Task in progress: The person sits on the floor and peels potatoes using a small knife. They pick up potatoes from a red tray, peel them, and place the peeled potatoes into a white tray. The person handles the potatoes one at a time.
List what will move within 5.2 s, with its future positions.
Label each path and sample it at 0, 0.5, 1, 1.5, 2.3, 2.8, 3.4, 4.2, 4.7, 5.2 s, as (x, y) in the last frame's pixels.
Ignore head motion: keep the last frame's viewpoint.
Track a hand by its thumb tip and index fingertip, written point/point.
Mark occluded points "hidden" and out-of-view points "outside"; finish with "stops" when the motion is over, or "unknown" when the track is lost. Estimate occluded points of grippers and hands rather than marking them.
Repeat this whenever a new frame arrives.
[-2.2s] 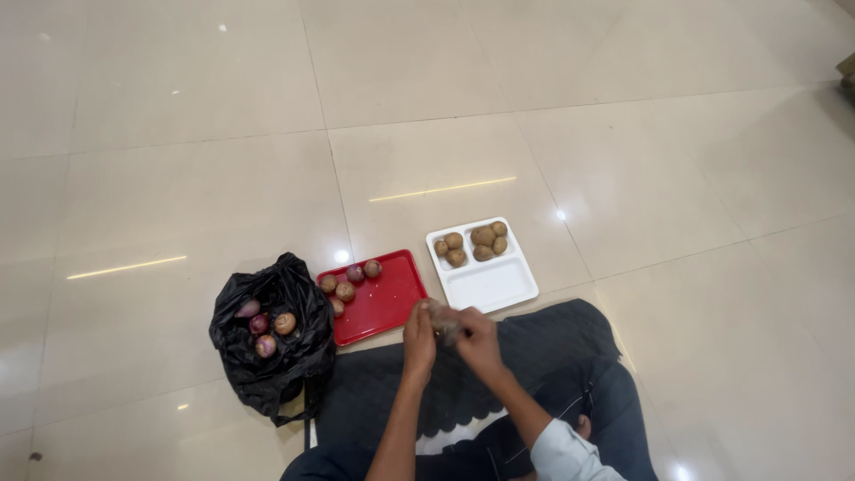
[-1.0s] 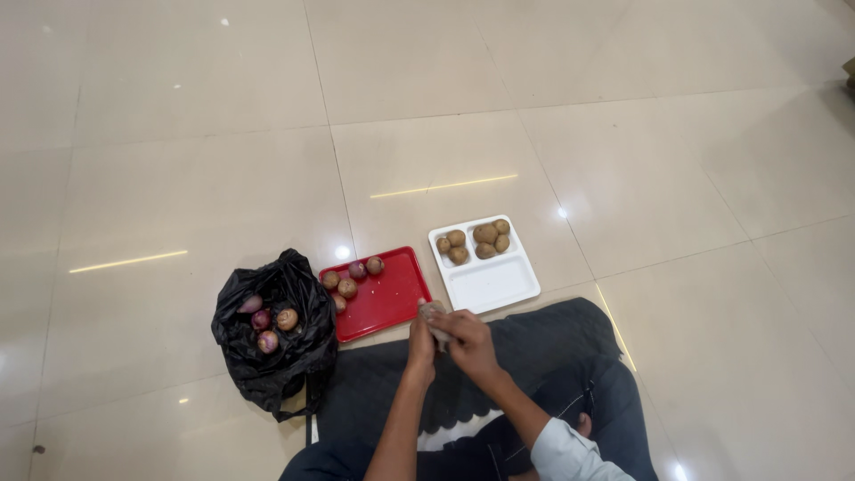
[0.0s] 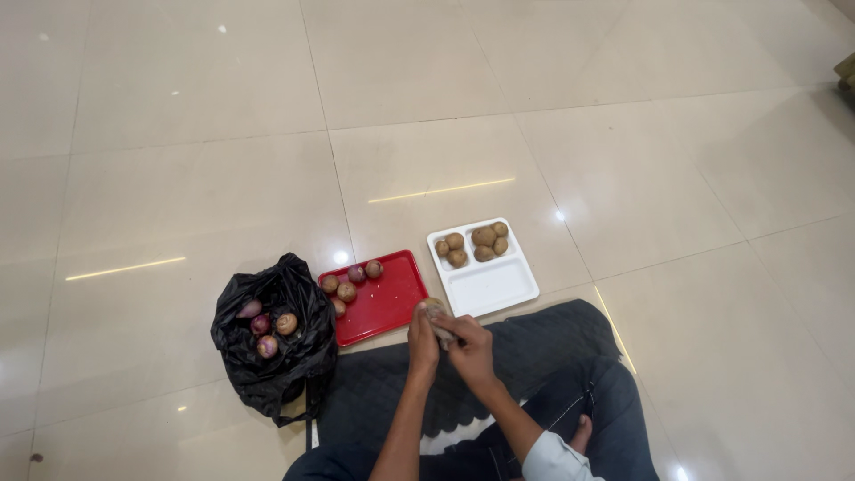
small grey cloth: (441, 326) (461, 316) (446, 326) (454, 321) (440, 325) (456, 323) (457, 323) (440, 335) stops
left hand: (420, 304)/(436, 302) (435, 307)/(440, 300) (428, 308)/(434, 302) (424, 309)/(436, 306) (417, 306)/(438, 311) (423, 308)/(439, 319) (419, 309)/(441, 312) (420, 311)/(437, 312) (418, 314)/(437, 324) (416, 307)/(440, 319)
right hand: (455, 336)/(440, 313) (466, 322)/(456, 301) (459, 334)/(445, 311) (462, 328)/(447, 305) (458, 335)/(439, 318) (464, 331)/(446, 308) (462, 328)/(447, 309) (455, 343)/(436, 324) (456, 334)/(439, 317) (457, 335)/(441, 315)

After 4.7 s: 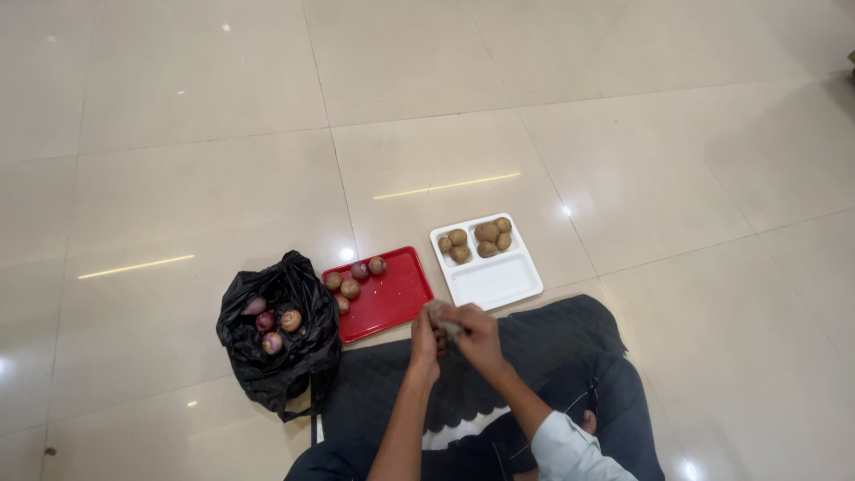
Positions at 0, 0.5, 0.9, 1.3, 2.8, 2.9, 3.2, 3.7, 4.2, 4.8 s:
small grey cloth: (445, 322) (449, 321) (449, 323) (447, 322) (462, 312) (463, 311) (463, 308) (468, 309) (450, 319) (452, 321)
left hand: (423, 305)/(441, 315) (420, 298)/(444, 310) (418, 297)/(445, 310) (424, 296)/(440, 297) (431, 294)/(450, 304) (432, 294)/(451, 303) (437, 295)/(449, 290) (436, 299)/(448, 293) (427, 298)/(447, 304) (427, 298)/(448, 303)
right hand: (460, 324)/(442, 307) (461, 326)/(444, 305) (460, 330)/(446, 309) (460, 330)/(446, 311) (470, 318)/(456, 294) (471, 321)/(455, 297) (473, 319)/(460, 294) (474, 311)/(459, 289) (471, 325)/(450, 303) (467, 329)/(447, 308)

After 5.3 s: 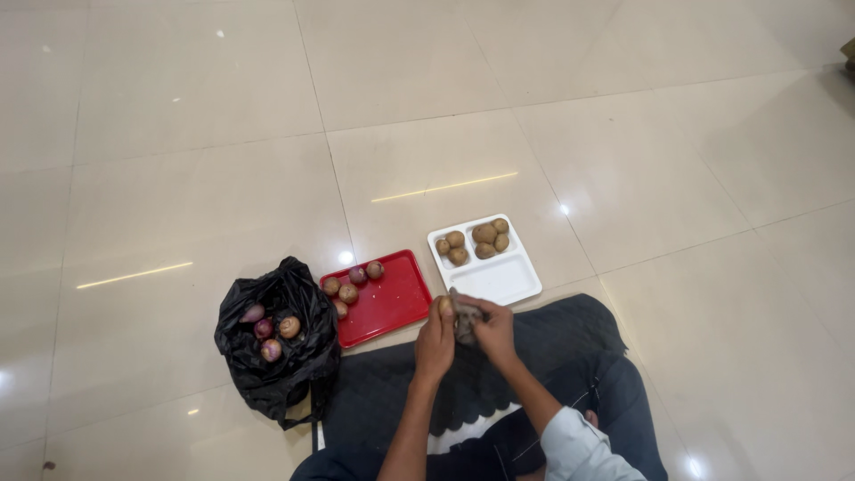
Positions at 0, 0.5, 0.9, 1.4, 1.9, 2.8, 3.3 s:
small grey cloth: (465, 318) (463, 315) (466, 311) (454, 318) (456, 311) (458, 310) (443, 330)
left hand: (446, 308)/(443, 296) (445, 308)/(439, 296) (447, 308)/(444, 296) (437, 305)/(433, 293) (437, 304)/(436, 292) (423, 301)/(444, 310) (419, 304)/(442, 310)
right hand: (468, 316)/(458, 298) (465, 311)/(457, 293) (469, 313)/(458, 293) (462, 317)/(448, 298) (467, 315)/(449, 297) (472, 317)/(450, 300) (458, 334)/(438, 326)

